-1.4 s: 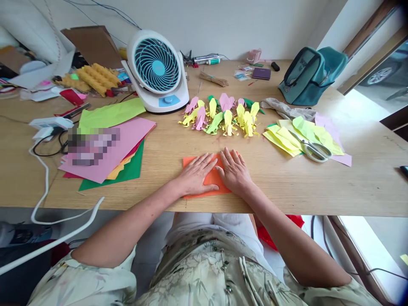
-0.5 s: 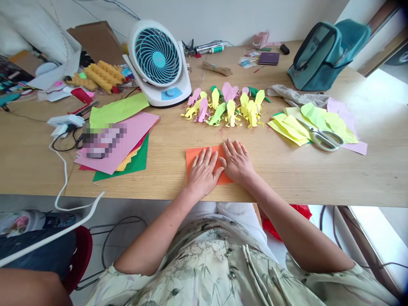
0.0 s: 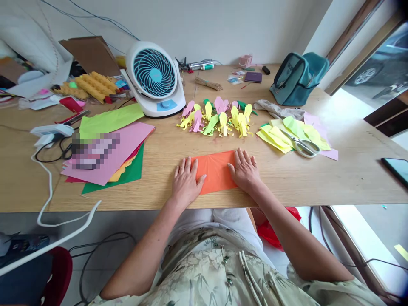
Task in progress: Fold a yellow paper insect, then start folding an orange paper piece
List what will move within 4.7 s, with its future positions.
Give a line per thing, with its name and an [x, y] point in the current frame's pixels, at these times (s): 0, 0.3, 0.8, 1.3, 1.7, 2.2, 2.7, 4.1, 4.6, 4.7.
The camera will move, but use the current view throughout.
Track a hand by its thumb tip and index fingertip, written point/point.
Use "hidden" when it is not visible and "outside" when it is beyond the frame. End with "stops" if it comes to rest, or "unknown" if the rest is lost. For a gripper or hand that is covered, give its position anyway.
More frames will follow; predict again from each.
orange paper sheet: [215, 173] [211, 171] [212, 172] [217, 172] [214, 175] [212, 178] [214, 185] [226, 194] [220, 193] [206, 185]
white-handled scissors: [302, 145] [302, 145] [302, 145] [302, 145] [301, 143] [302, 143] [324, 142] [274, 185] [273, 171] [279, 171]
left hand: [203, 176]/[196, 160] [203, 175]/[196, 160] [201, 174]/[194, 160] [215, 187]/[214, 168] unknown
right hand: [230, 164]/[236, 152] [206, 172]/[206, 156] [227, 165]/[230, 152] [227, 166]/[232, 153] [300, 149]/[301, 144] [307, 149]/[307, 146] [318, 148]/[317, 149] [252, 190]/[260, 190] [252, 184]/[259, 179] [256, 184]/[260, 182]

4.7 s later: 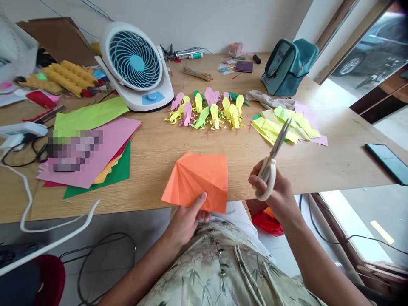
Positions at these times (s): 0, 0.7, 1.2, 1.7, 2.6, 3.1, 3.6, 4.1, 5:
orange paper sheet: [198, 181] [188, 159] [189, 159] [195, 165] [199, 172] [200, 172] hidden hidden [205, 180]
white-handled scissors: [272, 162] [239, 214] [234, 211] [238, 210] [242, 217] stops
left hand: [207, 193]/[205, 192] [194, 166]/[202, 161] [195, 168]/[204, 163] [206, 191]/[216, 194] [222, 174]/[214, 159] [223, 176]/[215, 159] unknown
right hand: [250, 177]/[253, 175] [247, 207]/[228, 231] [241, 205]/[224, 229] [243, 204]/[226, 222] [245, 212]/[231, 230] [247, 213]/[232, 229] unknown

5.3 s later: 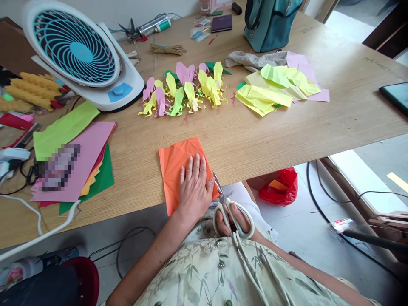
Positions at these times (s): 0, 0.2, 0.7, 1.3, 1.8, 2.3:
orange paper sheet: [187, 173] [187, 174] [189, 178] [192, 184] [191, 181] [194, 186]
left hand: [213, 178]/[205, 159] [213, 179]/[205, 160] [216, 184]/[207, 163] [220, 190]/[210, 168] [211, 171]/[206, 156] [218, 178]/[206, 158]
right hand: [232, 202]/[219, 220] [231, 201]/[218, 218] [230, 201]/[220, 218] [231, 200]/[220, 218] [231, 201]/[221, 220] [232, 202]/[226, 232]

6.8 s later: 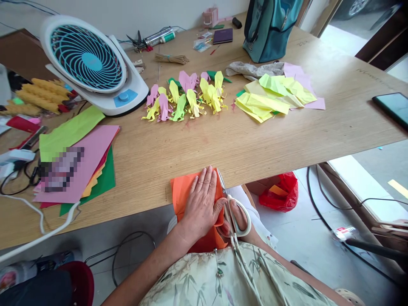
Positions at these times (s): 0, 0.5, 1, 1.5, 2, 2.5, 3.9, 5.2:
orange paper sheet: [198, 208] [198, 209] [199, 207] [176, 171] [159, 149] [160, 149] [202, 138] [180, 140]
white-handled scissors: [230, 206] [230, 204] [260, 169] [291, 133] [310, 100] [305, 100] stops
left hand: [225, 197]/[216, 173] [227, 199]/[216, 173] [221, 190]/[213, 166] [194, 153]/[189, 137] [170, 130]/[168, 118] [139, 123]/[140, 118] [137, 121]/[161, 120] [157, 128]/[158, 133]

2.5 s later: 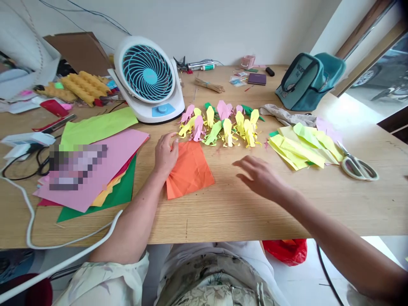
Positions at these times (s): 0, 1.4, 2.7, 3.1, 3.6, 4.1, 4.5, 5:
orange paper sheet: [188, 169] [240, 172] [213, 166] [213, 165] [212, 157] [208, 150] [226, 169] [210, 190]
left hand: [177, 140]/[178, 134] [191, 145]/[207, 146] [195, 149]/[192, 154] [195, 148]/[192, 152] [192, 142]/[188, 146] [180, 136]/[178, 136] [212, 175]/[210, 176] [217, 218]/[224, 209]
right hand: [242, 173]/[237, 165] [248, 141]/[250, 144] [315, 136]/[308, 139] [299, 129]/[301, 122] [230, 156]/[235, 158] [231, 158]/[230, 160] [231, 158]/[223, 146] [243, 172]/[232, 161]

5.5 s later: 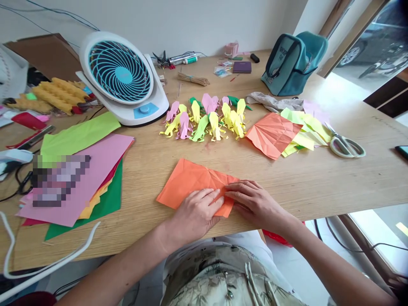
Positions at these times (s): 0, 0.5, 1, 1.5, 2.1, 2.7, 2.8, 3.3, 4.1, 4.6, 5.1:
orange paper sheet: [198, 188] [197, 185] [197, 181] [198, 180] [200, 180] [199, 181] [199, 181] [197, 179] stops
left hand: [224, 217]/[225, 200] [207, 184]/[192, 195] [199, 177]/[192, 183] [199, 174]/[193, 179] [199, 173]/[195, 178] [199, 175]/[197, 172] [199, 175]/[197, 171] [211, 190]/[208, 174] [209, 193]/[210, 178] stops
right hand: [234, 204]/[222, 196] [237, 189]/[233, 190] [233, 184]/[236, 189] [236, 189]/[229, 179] [234, 198]/[229, 183] [231, 196]/[227, 184] [231, 196]/[227, 184] [230, 197]/[227, 184] [230, 197]/[227, 183] stops

